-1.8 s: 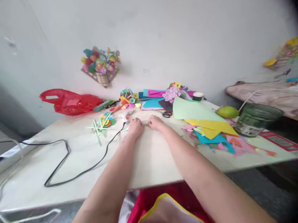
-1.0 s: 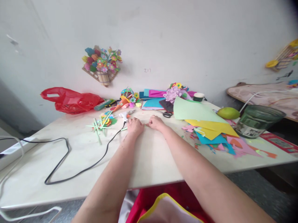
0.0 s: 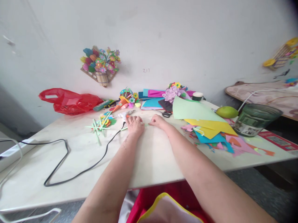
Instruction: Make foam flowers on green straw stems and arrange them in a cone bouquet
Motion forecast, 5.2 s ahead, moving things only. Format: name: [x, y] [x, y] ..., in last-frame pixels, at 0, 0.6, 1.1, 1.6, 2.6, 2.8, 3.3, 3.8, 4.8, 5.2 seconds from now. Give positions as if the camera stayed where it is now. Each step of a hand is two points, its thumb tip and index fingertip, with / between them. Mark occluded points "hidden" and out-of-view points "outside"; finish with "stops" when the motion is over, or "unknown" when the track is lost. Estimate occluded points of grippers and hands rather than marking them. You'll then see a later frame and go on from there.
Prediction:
light green paper strip: [145, 125] [136, 124] [137, 124] [137, 125] [138, 124] [139, 125] [139, 125] [139, 124] [143, 121] [145, 123]
left hand: [143, 123]/[142, 122] [150, 128]/[150, 128] [151, 128]/[149, 127] [152, 128]/[150, 126] [155, 128]/[152, 123] [155, 128]/[152, 124] [155, 128]/[152, 124] [155, 128]/[153, 124] [155, 127]/[150, 123] [140, 123]/[139, 123]
right hand: [148, 124]/[152, 125] [147, 124]/[153, 125] [152, 123]/[155, 125] [153, 123]/[156, 125] [154, 122]/[157, 124] [155, 123]/[158, 124] [156, 123]/[159, 124] [155, 122]/[161, 121] [150, 119]/[148, 119] [152, 123]/[151, 123]

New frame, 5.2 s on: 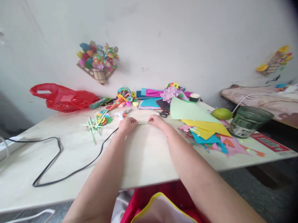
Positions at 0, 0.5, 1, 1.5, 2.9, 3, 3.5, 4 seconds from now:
left hand: [137, 122]/[136, 122] [139, 126]/[139, 124] [137, 126]/[137, 124] [137, 128]/[137, 127] [136, 128]/[133, 130] [136, 128]/[133, 130] [135, 127]/[135, 124] [137, 126]/[137, 116]
right hand: [150, 122]/[149, 122] [144, 125]/[144, 124] [144, 126]/[144, 125] [143, 126]/[144, 126] [142, 126]/[147, 127] [142, 126]/[148, 127] [142, 126]/[145, 125] [146, 123]/[146, 123]

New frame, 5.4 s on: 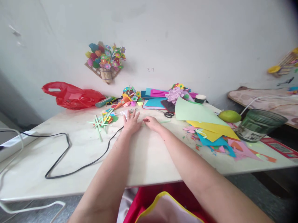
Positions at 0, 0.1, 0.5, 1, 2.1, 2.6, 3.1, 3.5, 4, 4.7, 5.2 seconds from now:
light green paper strip: [158, 122] [158, 122] [157, 122] [157, 122] [158, 121] [144, 122] [144, 117] [143, 117] [141, 117] [134, 114] [133, 113]
left hand: [141, 121]/[139, 112] [136, 117]/[136, 114] [139, 124]/[136, 125] [138, 126]/[136, 127] [141, 124]/[138, 116] [142, 125]/[140, 125] [141, 114]/[137, 114] [138, 112]/[136, 117] [142, 115]/[140, 119] stops
right hand: [145, 122]/[141, 121] [145, 123]/[141, 123] [141, 125]/[141, 126] [141, 125]/[142, 126] [145, 125]/[144, 124] [149, 125]/[147, 123] [147, 119]/[149, 122] [146, 122]/[150, 125] [146, 123]/[150, 126] [147, 121]/[149, 123] [147, 117]/[147, 118]

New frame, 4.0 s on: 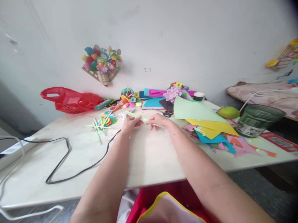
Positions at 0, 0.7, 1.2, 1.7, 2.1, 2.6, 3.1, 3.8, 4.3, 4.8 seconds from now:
light green paper strip: [139, 118] [132, 115] [131, 114] [128, 115] [128, 114] [127, 115] [127, 117] [128, 116] [130, 116] [133, 117]
right hand: [145, 124]/[149, 126] [145, 121]/[148, 123] [145, 118]/[146, 119] [145, 118]/[146, 117] [145, 118]/[145, 116] [145, 118]/[143, 116] [146, 115]/[144, 115] [143, 117]/[143, 115] [144, 117]/[146, 121] [143, 116]/[146, 120]

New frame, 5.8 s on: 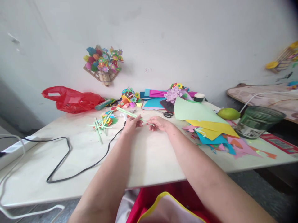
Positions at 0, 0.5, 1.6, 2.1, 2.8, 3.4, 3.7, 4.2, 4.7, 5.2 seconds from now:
light green paper strip: [135, 116] [140, 116] [140, 117] [140, 117] [141, 117] [143, 118] [144, 119] [146, 120] [148, 123] [149, 123]
right hand: [145, 121]/[147, 125] [145, 122]/[147, 126] [144, 124]/[144, 125] [143, 123]/[143, 124] [142, 118]/[143, 122] [143, 117]/[143, 122] stops

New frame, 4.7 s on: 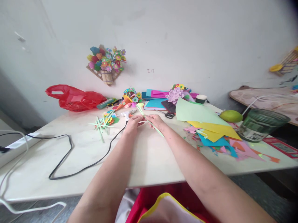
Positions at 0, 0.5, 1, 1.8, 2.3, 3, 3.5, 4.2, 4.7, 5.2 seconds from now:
light green paper strip: [149, 123] [150, 123] [152, 124] [148, 129] [152, 128] [149, 129] [150, 132] [154, 135] [151, 132] [147, 127]
right hand: [144, 115]/[146, 121] [144, 115]/[145, 121] [144, 118]/[146, 122] [143, 115]/[142, 120] [141, 116]/[144, 120] [138, 113]/[140, 119] [140, 114]/[140, 120] [141, 115]/[142, 120] [139, 116]/[140, 122] [138, 117]/[138, 123]

